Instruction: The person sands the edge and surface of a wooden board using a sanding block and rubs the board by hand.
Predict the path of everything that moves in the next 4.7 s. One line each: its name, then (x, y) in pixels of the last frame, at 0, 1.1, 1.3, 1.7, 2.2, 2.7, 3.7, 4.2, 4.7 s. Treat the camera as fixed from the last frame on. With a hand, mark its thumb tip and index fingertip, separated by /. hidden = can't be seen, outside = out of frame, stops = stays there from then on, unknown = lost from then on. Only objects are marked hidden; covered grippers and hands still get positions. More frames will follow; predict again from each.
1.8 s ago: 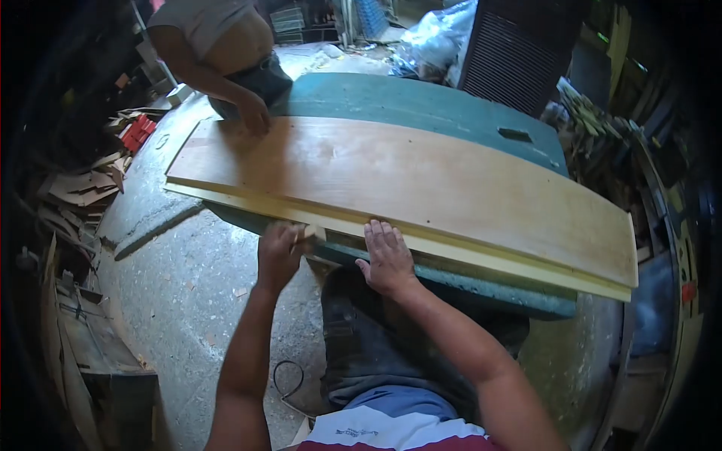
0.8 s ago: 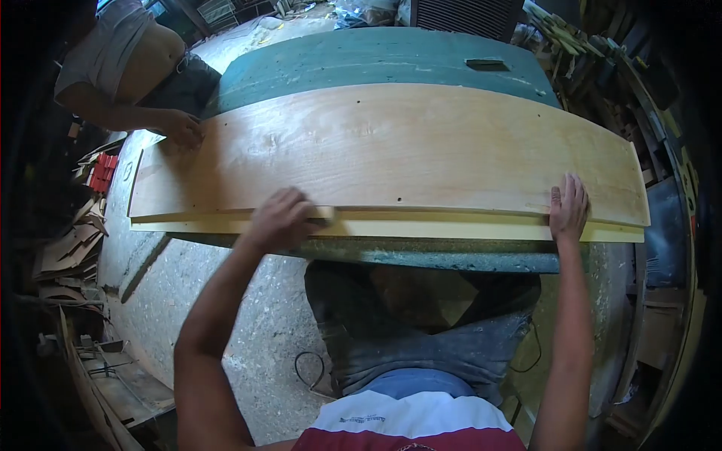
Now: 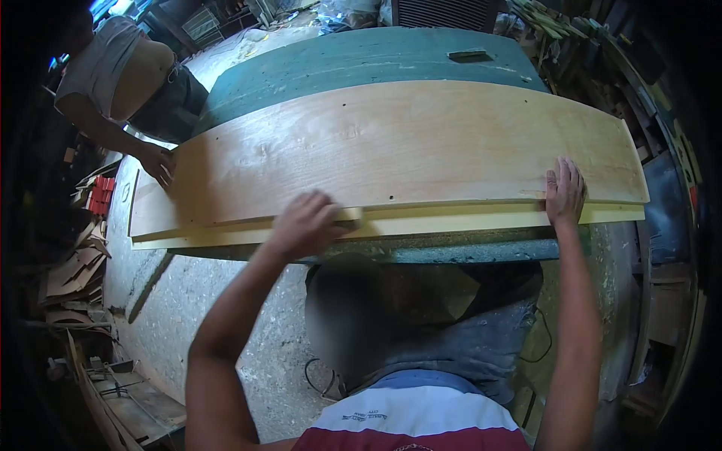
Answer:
wooden sanding block: (345, 218) (410, 215) (359, 217) (381, 213) (360, 218) (355, 219) (313, 219) (304, 223) (284, 222)
left hand: (342, 231)/(336, 212) (404, 228)/(399, 209) (352, 228)/(350, 208) (374, 228)/(372, 206) (352, 231)/(348, 216) (350, 230)/(345, 209) (315, 239)/(318, 219) (300, 242)/(300, 227) (282, 235)/(278, 210)

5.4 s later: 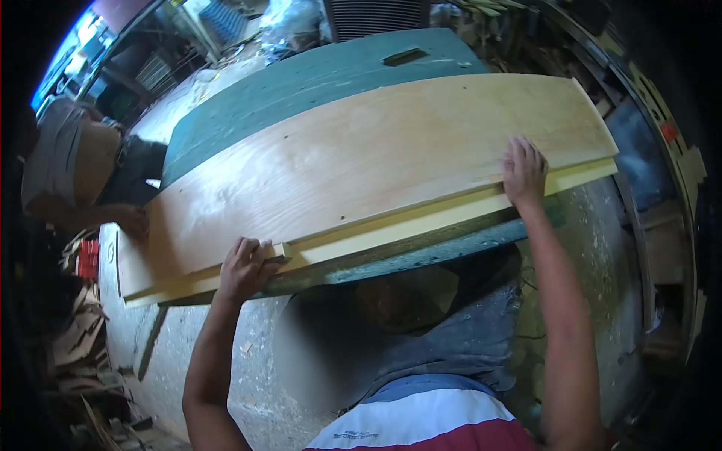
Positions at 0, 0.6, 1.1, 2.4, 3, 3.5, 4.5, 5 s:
wooden sanding block: (276, 253) (490, 192) (419, 211) (526, 182) (501, 188) (370, 232) (266, 305) (271, 306)
left hand: (280, 266)/(272, 243) (487, 206)/(479, 182) (420, 225)/(416, 200) (522, 193)/(517, 178) (499, 206)/(489, 195) (371, 248)/(365, 226) (272, 319)/(261, 303) (275, 319)/(259, 305)
right hand: (507, 154)/(514, 138) (526, 153)/(531, 140) (555, 163)/(569, 156) (565, 174)/(570, 163) (542, 137)/(553, 133) (542, 139)/(554, 133) (527, 176)/(556, 174) (365, 279)/(365, 236)

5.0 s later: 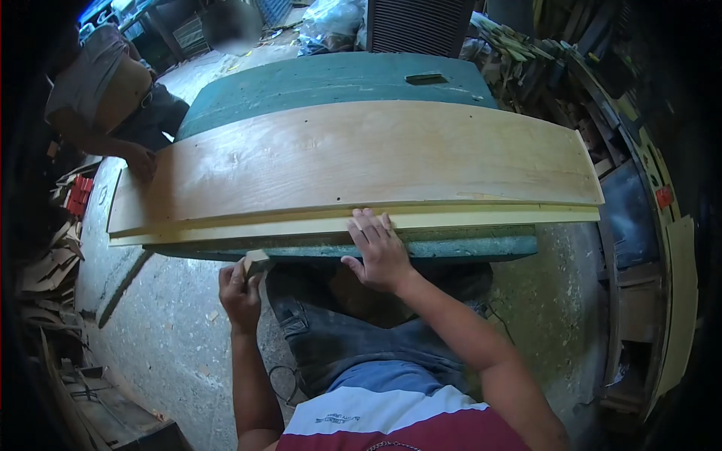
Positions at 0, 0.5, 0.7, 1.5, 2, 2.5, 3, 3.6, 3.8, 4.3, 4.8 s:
wooden sanding block: (255, 264) (307, 215) (331, 211) (522, 207) (429, 210) (471, 211) (428, 208) (336, 214) (395, 211) (362, 212) (482, 208)
left hand: (255, 277)/(245, 259) (308, 227)/(307, 206) (332, 224)/(333, 201) (513, 218)/(509, 208) (426, 225)/(426, 200) (464, 225)/(462, 208) (426, 222)/(418, 206) (331, 225)/(332, 208) (392, 223)/(393, 205) (361, 225)/(361, 202) (478, 220)/(471, 204)
right hand: (346, 257)/(355, 219) (462, 236)/(474, 210) (521, 210)/(532, 200) (528, 176)/(540, 169) (533, 175)/(540, 169) (536, 174)/(540, 170) (536, 173)/(542, 170) (528, 178)/(537, 171) (529, 178)/(537, 170) (533, 177)/(541, 170) (546, 176)/(543, 174)

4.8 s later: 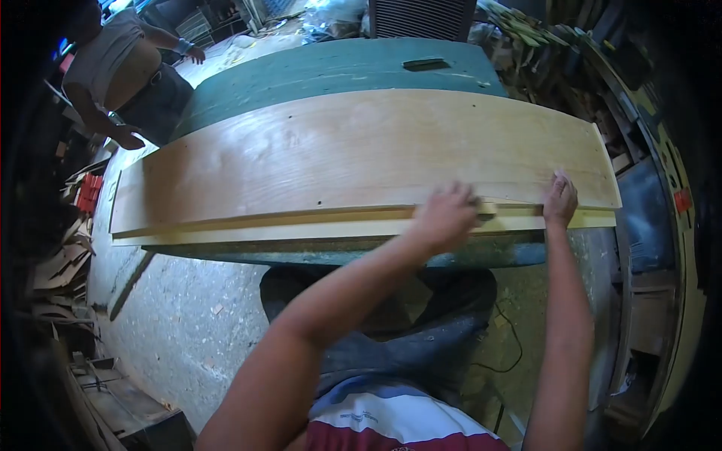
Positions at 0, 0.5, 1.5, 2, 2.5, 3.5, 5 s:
wooden sanding block: (483, 212) (381, 213) (397, 220) (208, 228) (242, 309) (252, 229) (487, 218)
left hand: (477, 226)/(470, 206) (377, 231)/(374, 207) (386, 236)/(384, 215) (211, 237)/(205, 225) (222, 303)/(240, 293) (252, 237)/(249, 220) (482, 237)/(483, 214)
right hand: (560, 174)/(556, 171) (553, 174)/(557, 172) (556, 173)/(561, 169) (555, 172)/(561, 167) (373, 261)/(375, 227) (465, 182)/(478, 163) (525, 194)/(534, 176)

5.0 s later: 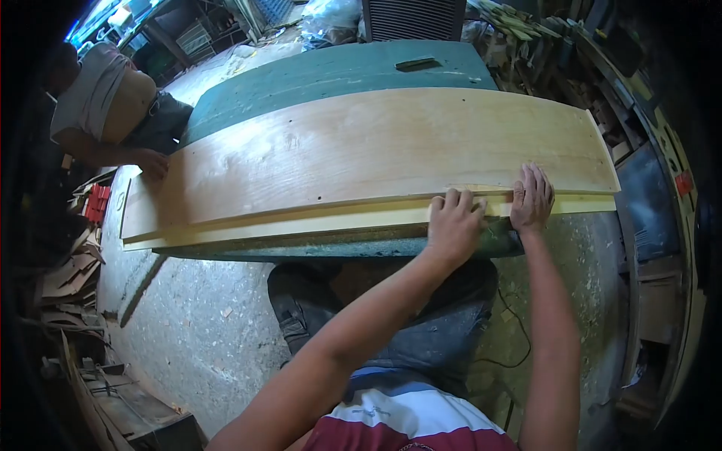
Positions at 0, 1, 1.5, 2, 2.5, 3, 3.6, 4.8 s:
wooden sanding block: (481, 205) (272, 231) (328, 225) (280, 227) (201, 235) (244, 230) (391, 220) (473, 213)
left hand: (476, 224)/(476, 201) (271, 244)/(269, 227) (325, 234)/(323, 216) (271, 230)/(271, 216) (200, 237)/(202, 229) (237, 232)/(239, 222) (383, 232)/(381, 212) (466, 225)/(469, 203)

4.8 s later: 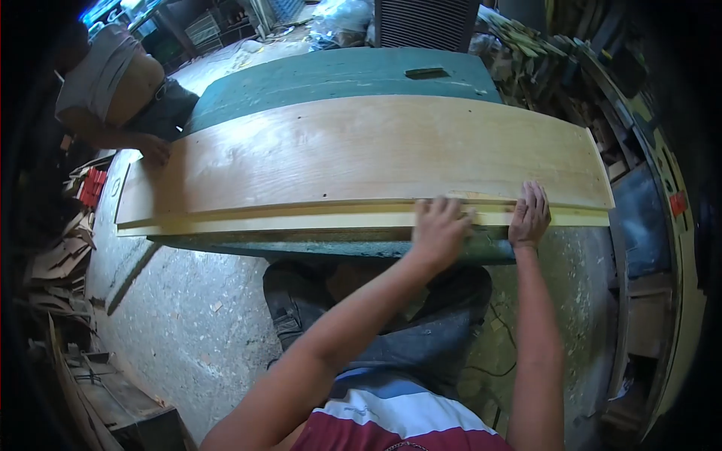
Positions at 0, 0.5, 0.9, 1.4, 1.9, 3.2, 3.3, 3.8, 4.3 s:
wooden sanding block: (474, 220) (343, 217) (470, 212) (374, 215) (386, 208) (388, 217) (349, 211) (410, 228) (226, 291)
left hand: (467, 231)/(471, 210) (338, 227)/(336, 204) (463, 223)/(466, 199) (371, 228)/(373, 203) (380, 219)/(386, 197) (383, 230)/(381, 204) (343, 224)/(337, 203) (403, 242)/(398, 225) (218, 285)/(218, 276)
right hand: (521, 197)/(527, 182) (519, 196)/(528, 182) (521, 197)/(527, 182) (520, 200)/(530, 185) (520, 199)/(528, 184) (521, 199)/(528, 187) (521, 199)/(529, 187) (518, 202)/(531, 188) (359, 248)/(368, 221)

